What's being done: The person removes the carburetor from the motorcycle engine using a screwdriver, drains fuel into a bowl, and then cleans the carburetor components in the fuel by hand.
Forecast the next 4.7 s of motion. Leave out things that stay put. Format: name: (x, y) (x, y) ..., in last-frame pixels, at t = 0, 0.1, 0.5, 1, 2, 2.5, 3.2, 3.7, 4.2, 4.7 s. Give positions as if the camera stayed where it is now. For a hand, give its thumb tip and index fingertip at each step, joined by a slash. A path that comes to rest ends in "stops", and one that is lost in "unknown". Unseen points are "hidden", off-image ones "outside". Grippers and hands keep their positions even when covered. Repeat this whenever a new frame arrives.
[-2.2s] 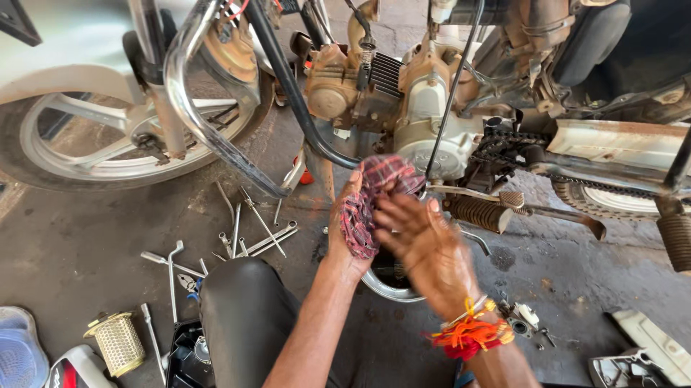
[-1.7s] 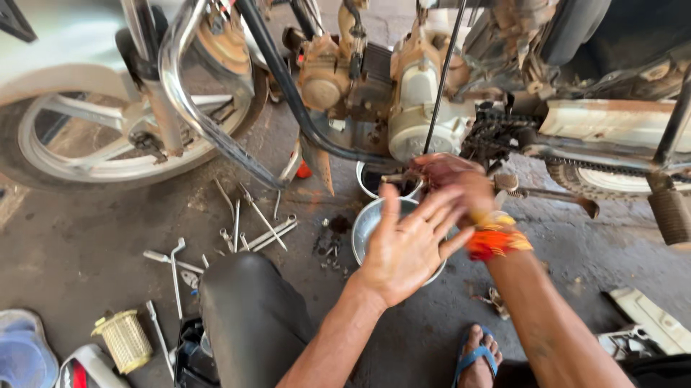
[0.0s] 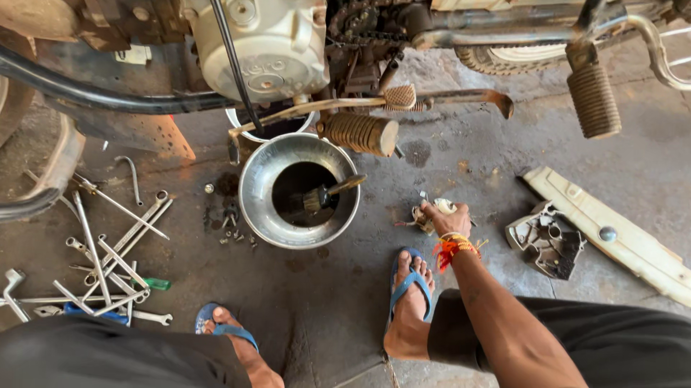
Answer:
metal carburetor body: (432, 216) (431, 216) (422, 193) (353, 226) (230, 112) (194, 216) (178, 260) outside outside (124, 334)
cream plastic carburetor float: (443, 206) (441, 207) (426, 182) (372, 201) (269, 97) (221, 188) (199, 231) (55, 380) outside outside
thin metal float pin: hidden hidden hidden (349, 182) (236, 115) hidden hidden hidden hidden hidden
right hand: (427, 208)/(458, 211) (424, 211)/(457, 210) (414, 200)/(434, 169) (350, 229)/(388, 140) (269, 152)/(292, 23) unknown

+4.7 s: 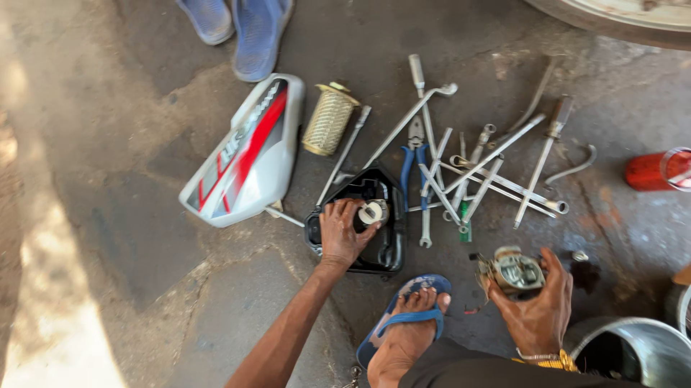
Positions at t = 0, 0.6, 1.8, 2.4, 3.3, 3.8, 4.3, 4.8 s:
metal carburetor body: (514, 273) (577, 341) (650, 383) (663, 370) (589, 337) (600, 341) (613, 339) (610, 351)
cream plastic carburetor float: (371, 212) (446, 241) hidden hidden hidden hidden hidden hidden
round steel bowl: (628, 361) (628, 361) (622, 384) outside stops
wooden-handled cleaning brush: (578, 377) (578, 377) (578, 377) (606, 383) outside outside outside outside
left hand: (378, 226)/(364, 205) (481, 168)/(475, 137) (674, 370)/(642, 355) (687, 361)/(655, 345) (591, 310)/(593, 325) (609, 308)/(614, 319) (619, 319)/(603, 318) (633, 327)/(611, 331)
right hand: (492, 287)/(547, 251) (548, 338)/(617, 339) outside (632, 384)/outside outside outside outside outside

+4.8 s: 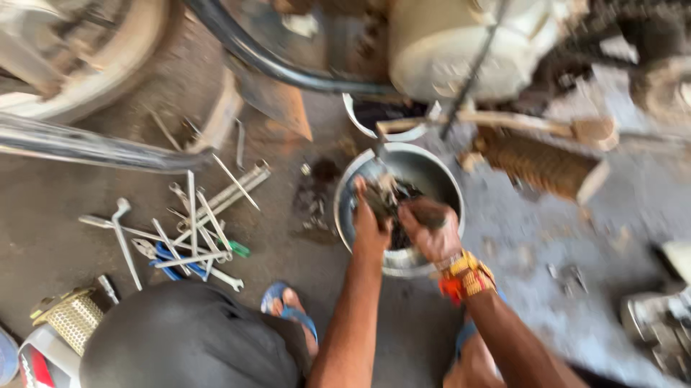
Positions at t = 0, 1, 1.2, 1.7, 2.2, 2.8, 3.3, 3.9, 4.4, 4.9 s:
metal carburetor body: (380, 194) (374, 187) (373, 180) (376, 194) (376, 194) (378, 194) (379, 196) (385, 201) (383, 198) (381, 203)
wooden-handled cleaning brush: (410, 210) (404, 213) (423, 218) (417, 188) (416, 196) (413, 200) (422, 223) (400, 171) (438, 197) (428, 206)
left hand: (356, 176)/(374, 179) (344, 178)/(372, 172) (361, 177)/(352, 180) (364, 180)/(351, 187) (369, 180)/(356, 181) (369, 181)/(359, 184) (367, 178)/(356, 181) (365, 188)/(370, 187) (366, 189)/(370, 191) (354, 184)/(363, 185)
right hand: (402, 215)/(404, 216) (403, 210)/(404, 206) (414, 223)/(418, 214) (415, 192)/(412, 187) (408, 202)/(404, 196) (405, 202)/(402, 197) (415, 230)/(419, 219) (394, 170)/(397, 176) (423, 190)/(443, 186) (419, 208)/(423, 196)

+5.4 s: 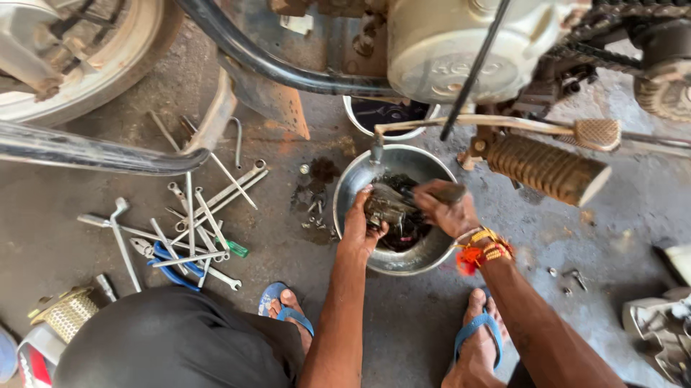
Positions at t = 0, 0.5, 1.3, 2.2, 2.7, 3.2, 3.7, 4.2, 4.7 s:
metal carburetor body: (387, 210) (393, 212) (391, 217) (384, 206) (373, 200) (375, 198) (370, 195) (370, 193) (375, 189)
wooden-handled cleaning brush: (421, 195) (426, 186) (439, 190) (444, 203) (394, 200) (415, 197) (405, 204) (417, 221) (416, 226)
left hand: (367, 186)/(374, 192) (367, 190)/(374, 194) (378, 193)/(387, 205) (369, 189)/(374, 190) (360, 187)/(368, 188) (354, 184)/(361, 186) (342, 186)/(365, 178) (345, 187)/(363, 186) (353, 178)/(366, 179)
right hand: (420, 197)/(422, 188) (427, 183)/(420, 181) (432, 191)/(426, 184) (450, 208)/(443, 203) (389, 203)/(388, 198) (405, 202)/(430, 190) (398, 207)/(398, 204) (404, 226)/(404, 220) (406, 227)/(411, 212)

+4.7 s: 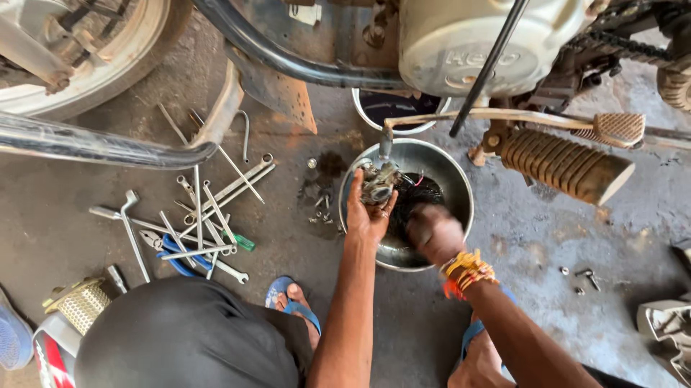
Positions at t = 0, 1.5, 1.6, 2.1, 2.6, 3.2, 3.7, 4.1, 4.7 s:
metal carburetor body: (379, 183) (381, 185) (381, 186) (381, 186) (380, 189) (380, 188) (387, 186) (389, 192) (395, 200)
wooden-handled cleaning brush: (421, 221) (420, 229) (425, 214) (423, 187) (431, 199) (425, 186) (431, 210) (424, 204) (464, 175)
left hand: (356, 172)/(369, 173) (351, 176)/(381, 175) (350, 177)/(381, 176) (356, 177)/(376, 180) (352, 180)/(378, 184) (353, 181)/(378, 183) (362, 182)/(381, 181) (363, 182)/(378, 180) (381, 185)/(380, 186)
right hand: (411, 222)/(416, 207) (411, 241)/(413, 223) (415, 222)/(420, 220) (426, 185)/(423, 177) (427, 197)/(436, 192) (422, 191)/(425, 195) (420, 214)/(422, 220) (423, 185)/(423, 186) (464, 172)/(470, 156)

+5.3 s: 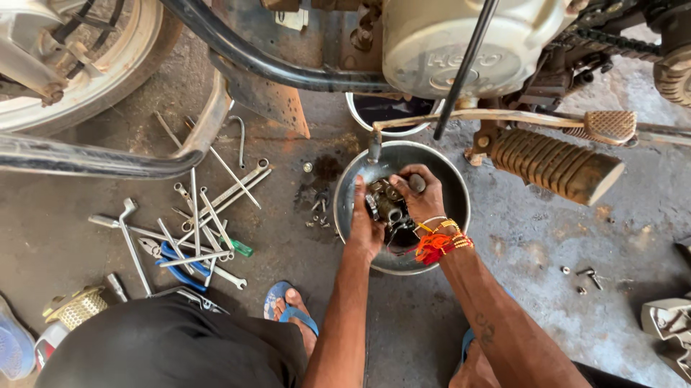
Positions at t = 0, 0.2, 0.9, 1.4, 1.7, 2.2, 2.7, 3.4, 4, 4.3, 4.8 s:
wooden-handled cleaning brush: (415, 184) (411, 186) (407, 197) (414, 180) (415, 182) (421, 193) (420, 190) (413, 193) (421, 196) (432, 184) (440, 172)
left hand: (360, 178)/(382, 181) (366, 180)/(380, 187) (359, 175)/(375, 180) (363, 180)/(376, 185) (367, 177)/(375, 185) (366, 181)/(375, 188) (369, 178)/(383, 183) (373, 180)/(377, 189) (375, 180)/(376, 186) (371, 175)/(378, 179) (365, 172)/(378, 178)
right hand: (389, 182)/(398, 177) (395, 178)/(401, 176) (414, 193)/(407, 195) (414, 193)/(410, 181) (423, 192)/(418, 185) (413, 193)/(411, 187) (425, 188)/(414, 177) (405, 191)/(404, 185) (411, 202)/(406, 198) (425, 191)/(424, 187) (430, 181)/(423, 184)

